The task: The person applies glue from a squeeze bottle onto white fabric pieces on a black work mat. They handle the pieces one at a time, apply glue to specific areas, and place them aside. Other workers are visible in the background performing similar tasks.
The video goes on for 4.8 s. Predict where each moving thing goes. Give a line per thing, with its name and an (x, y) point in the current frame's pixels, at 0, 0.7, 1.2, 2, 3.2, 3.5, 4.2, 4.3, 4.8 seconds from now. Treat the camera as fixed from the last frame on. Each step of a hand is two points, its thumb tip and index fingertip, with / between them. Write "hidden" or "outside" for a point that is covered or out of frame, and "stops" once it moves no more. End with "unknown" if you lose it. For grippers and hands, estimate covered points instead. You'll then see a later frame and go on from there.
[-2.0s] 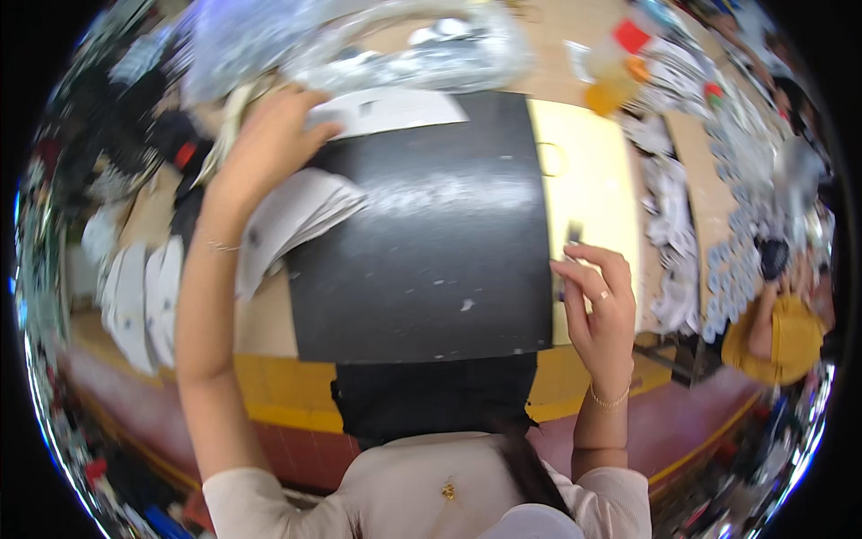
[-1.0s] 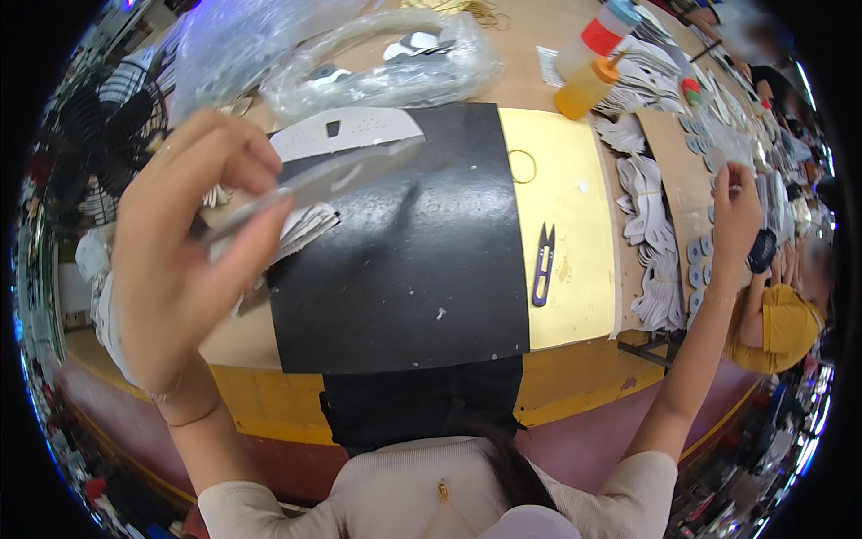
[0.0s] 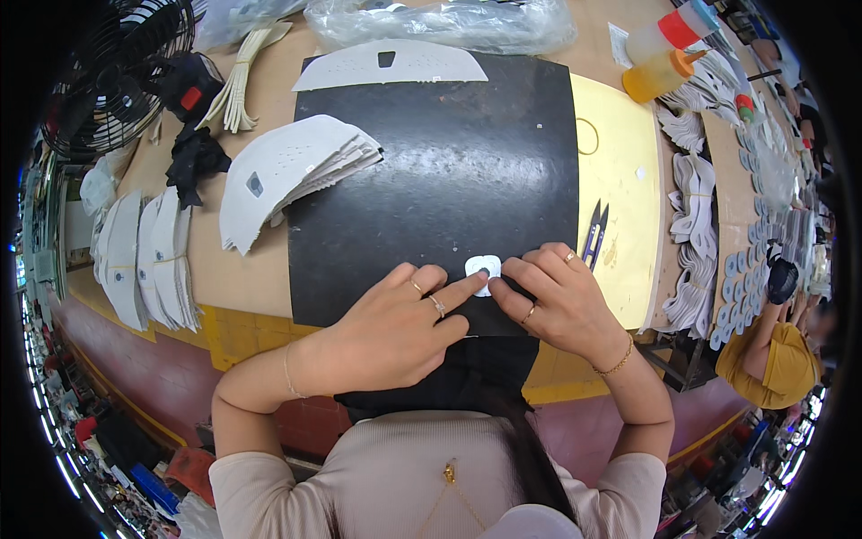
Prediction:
white curved fabric piece with cutout: (459, 345) (465, 357) (485, 284) stops
left hand: (440, 346)/(444, 332) (432, 349)/(426, 339) (435, 282)/(423, 281) (435, 287)/(419, 279) (430, 283)/(421, 263) (424, 294)/(450, 260) (448, 322)/(473, 302) (450, 321)/(475, 300) (455, 274)/(447, 248)
right hand: (511, 296)/(501, 285) (504, 369)/(504, 348) (538, 269)/(551, 249) (536, 265)/(549, 247) (534, 263)/(539, 246) (534, 272)/(527, 249) (523, 322)/(502, 297) (523, 313)/(499, 291) (571, 278)/(557, 240)

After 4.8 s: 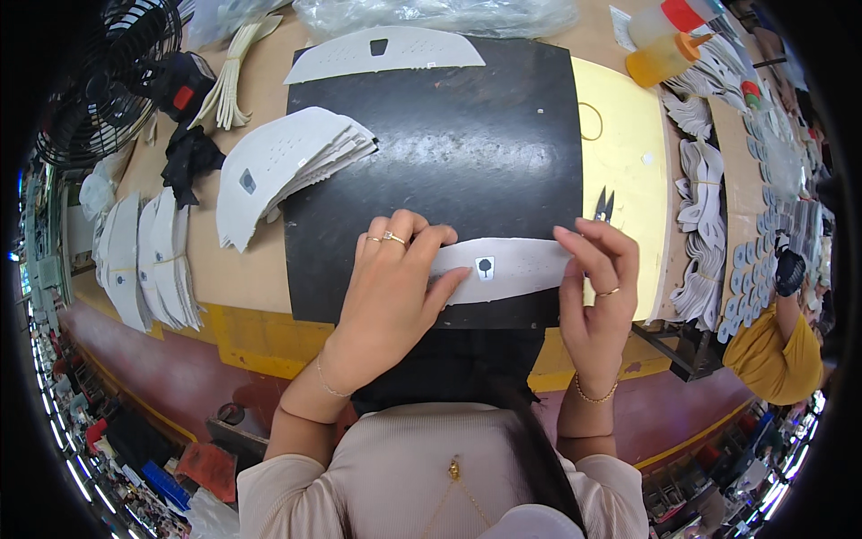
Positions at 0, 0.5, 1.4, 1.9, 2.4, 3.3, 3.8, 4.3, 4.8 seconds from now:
white curved fabric piece with cutout: (488, 269) (483, 267) (453, 286) (456, 312) (269, 178) (265, 171) stops
small white patch with dark logo: (485, 268) (476, 270) hidden hidden (255, 189) (248, 178) stops
left hand: (456, 267)/(446, 240) (440, 276)/(434, 257) (420, 314)/(412, 314) (428, 324)/(432, 326) (223, 197)/(219, 170) (252, 69)/(248, 53) (295, 71)/(289, 53) stops
right hand: (575, 269)/(560, 231) (722, 227)/(724, 214) (478, 313)/(469, 275) (471, 324)/(469, 311) (546, 296)/(563, 223) (757, 304)/(758, 308) (721, 329)/(713, 338) (719, 335)/(719, 338) (729, 329)/(722, 334)

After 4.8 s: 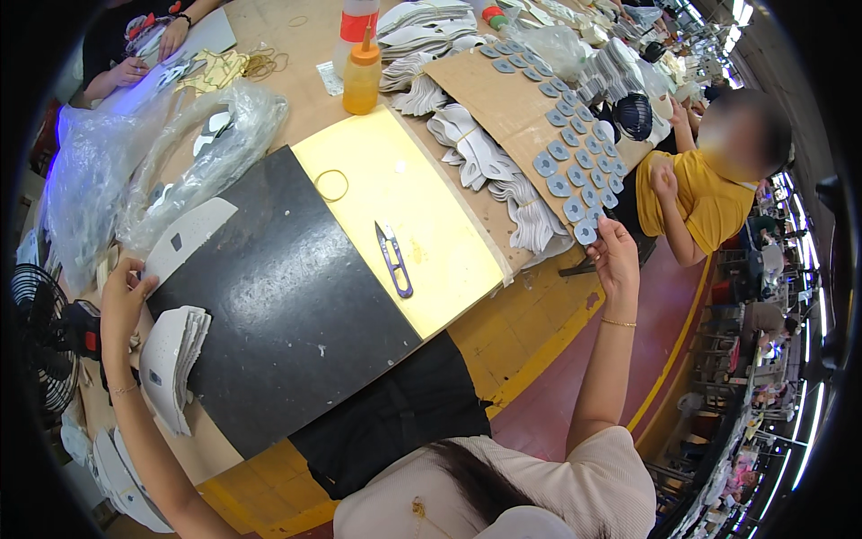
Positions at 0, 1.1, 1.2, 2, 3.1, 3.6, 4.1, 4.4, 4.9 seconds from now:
white curved fabric piece with cutout: (181, 243) (187, 245) (186, 245) (336, 440) (333, 352) stops
small white patch with dark logo: (595, 220) (333, 350) stops
left hand: (148, 280)/(140, 270) (171, 260)/(153, 247) (172, 261)/(155, 249) (300, 435)/(290, 424) (305, 376)/(282, 366) (307, 370)/(281, 358) stops
right hand: (605, 216)/(604, 225) (338, 346)/(324, 335) (338, 346)/(324, 336) (376, 389)/(367, 361) (375, 317)/(373, 298) stops

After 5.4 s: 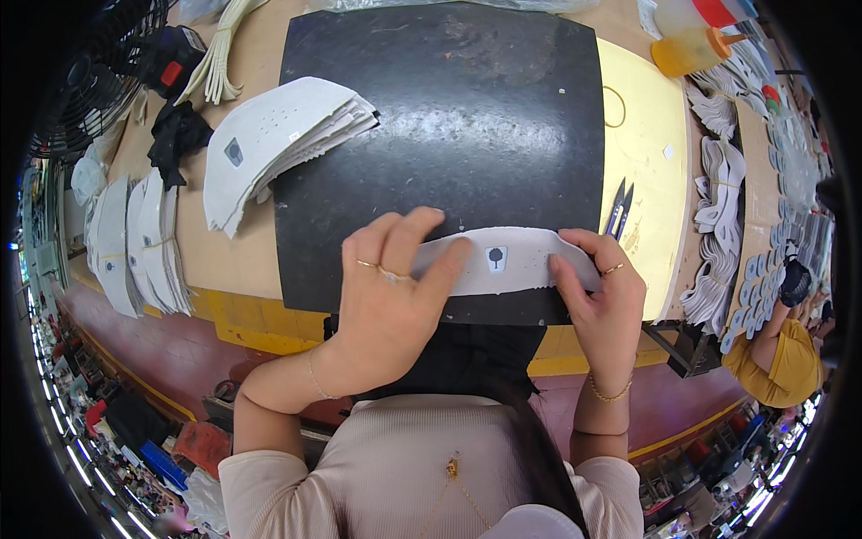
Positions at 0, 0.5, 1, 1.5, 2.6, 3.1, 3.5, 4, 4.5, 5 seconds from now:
white curved fabric piece with cutout: (497, 260) (497, 259) (496, 258) (500, 256) (503, 289) (477, 300) (251, 152) (249, 155) (232, 144) hidden
small white patch with dark logo: (496, 259) (496, 258) (497, 257) (499, 254) hidden hidden (257, 153) hidden hidden hidden
stack of white curved fabric pieces: (275, 139) (275, 139) (275, 139) (275, 139) (275, 139) (275, 139) (275, 139) (271, 151) (266, 135) (132, 99)
left hand: (441, 273)/(455, 245) (457, 294)/(466, 272) (458, 301)/(477, 282) (456, 312)/(475, 281) (460, 318)/(458, 316) (426, 314)/(434, 293) (220, 186)/(209, 148) (322, 148)/(329, 89) (315, 138)/(321, 76) (60, 158)/(64, 101)
right hand: (559, 260)/(566, 235) (539, 294)/(525, 266) (520, 292)/(511, 262) (526, 304)/(511, 263) (535, 279)/(523, 244) (519, 296)/(506, 272) (323, 107)/(322, 72) (588, 34)/(582, 8) outside/(718, 1) unknown

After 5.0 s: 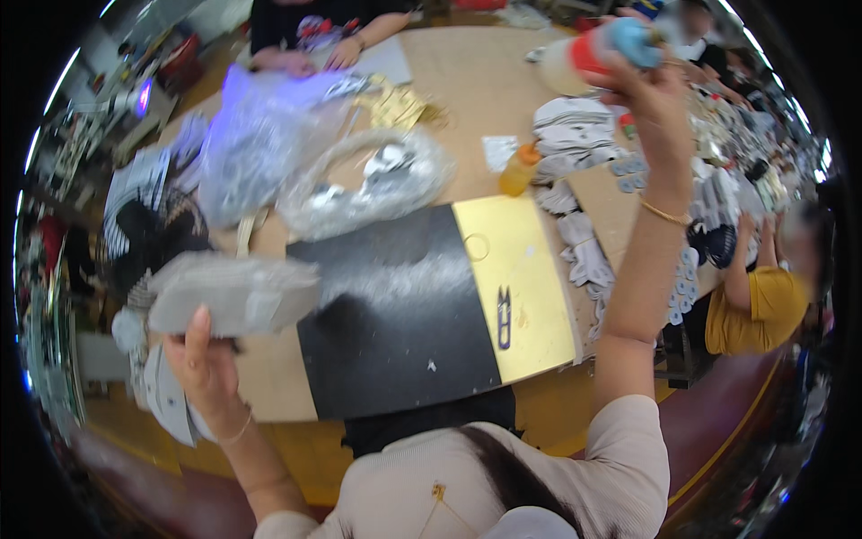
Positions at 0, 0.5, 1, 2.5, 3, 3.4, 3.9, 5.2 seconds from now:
stack of white curved fabric pieces: (236, 296) (372, 267) stops
squeeze bottle with blue cap and red band: (595, 57) (543, 244) (523, 209) (522, 207) (541, 180) (545, 180) (558, 204) (571, 243)
left hand: (199, 315)/(182, 281) (333, 268)/(317, 251) (356, 330)/(339, 309) (469, 282)/(472, 266) (566, 182)/(552, 164) (563, 179)/(559, 161) (568, 198)/(569, 180) (582, 253)/(589, 242)
right hand: (614, 53)/(615, 23) (563, 240)/(577, 186) (538, 201)/(559, 172) (560, 169)/(563, 152) (573, 168)/(568, 154) (583, 179)/(581, 170) (603, 176)/(598, 168) (594, 250)/(599, 249)

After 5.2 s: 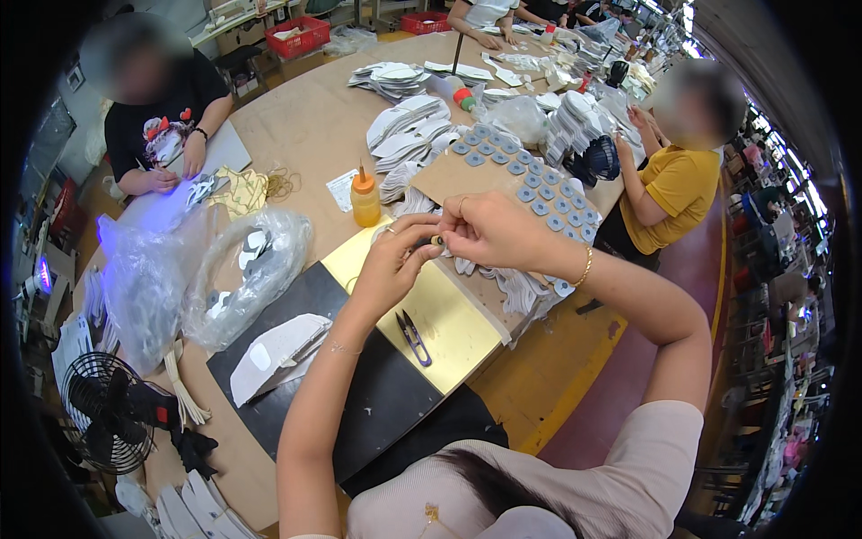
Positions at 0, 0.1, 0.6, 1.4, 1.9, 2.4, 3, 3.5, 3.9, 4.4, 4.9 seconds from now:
squeeze bottle with blue cap and red band: (420, 248) (411, 248) (402, 241) (380, 240) (375, 243) (362, 248) (365, 247) (363, 254) (364, 265) (368, 277) (375, 276)
left hand: (439, 250)/(442, 235) (432, 245)/(435, 230) (414, 241)/(417, 226) (403, 238)/(391, 224) (397, 233)/(378, 228) (382, 238)/(368, 231) (366, 243)/(363, 228) (356, 229)/(346, 221) (355, 229)/(346, 226) (353, 246)/(352, 233) (392, 267)/(389, 255)
right hand: (444, 243)/(451, 238) (439, 242)/(446, 234) (412, 227)/(423, 221) (403, 212)/(404, 215) (404, 202)/(401, 214) (380, 221)/(383, 219) (362, 227)/(375, 229) (389, 253)/(414, 262) (450, 340)/(445, 319) (361, 250)/(358, 232) (406, 269)/(404, 255)

